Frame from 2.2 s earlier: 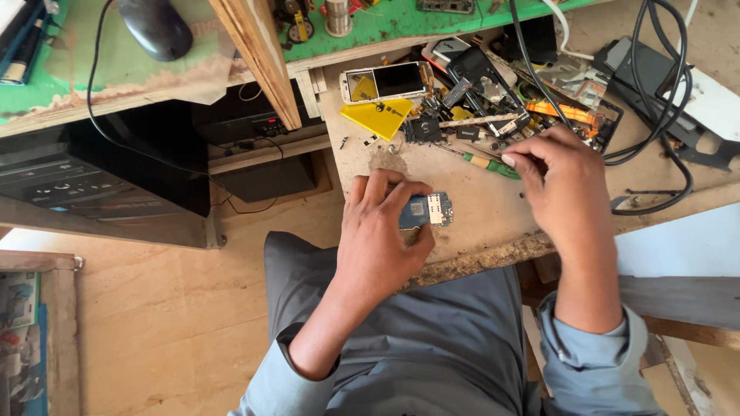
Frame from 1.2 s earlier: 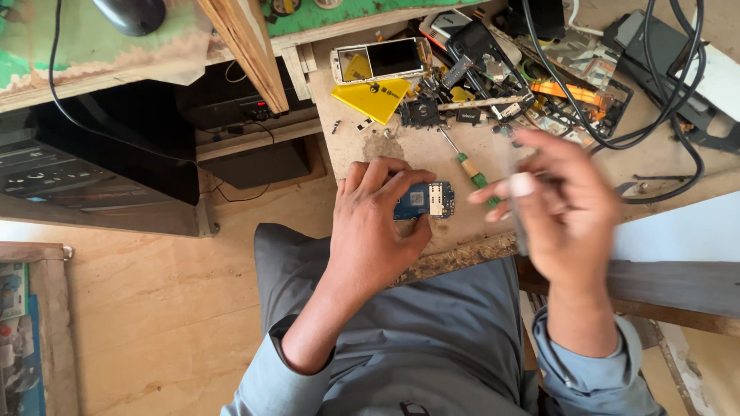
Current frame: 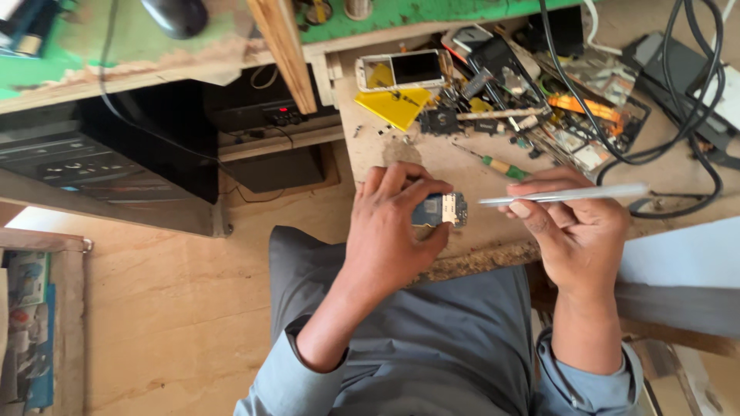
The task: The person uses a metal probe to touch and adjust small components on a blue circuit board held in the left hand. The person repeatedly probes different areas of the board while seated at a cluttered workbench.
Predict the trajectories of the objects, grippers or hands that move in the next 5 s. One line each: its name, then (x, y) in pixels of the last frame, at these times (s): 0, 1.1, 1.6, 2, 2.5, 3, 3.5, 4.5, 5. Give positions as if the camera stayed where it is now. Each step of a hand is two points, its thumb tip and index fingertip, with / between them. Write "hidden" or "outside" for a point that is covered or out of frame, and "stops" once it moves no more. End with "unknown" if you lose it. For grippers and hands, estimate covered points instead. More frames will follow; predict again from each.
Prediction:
metal tweezers (probe): (563, 195) (518, 242) (514, 247) (511, 250) (510, 251) (506, 251) stops
right hand: (519, 204)/(522, 192) (476, 226)/(486, 218) (479, 223)/(485, 214) (474, 226)/(482, 221) (471, 225)/(480, 222) stops

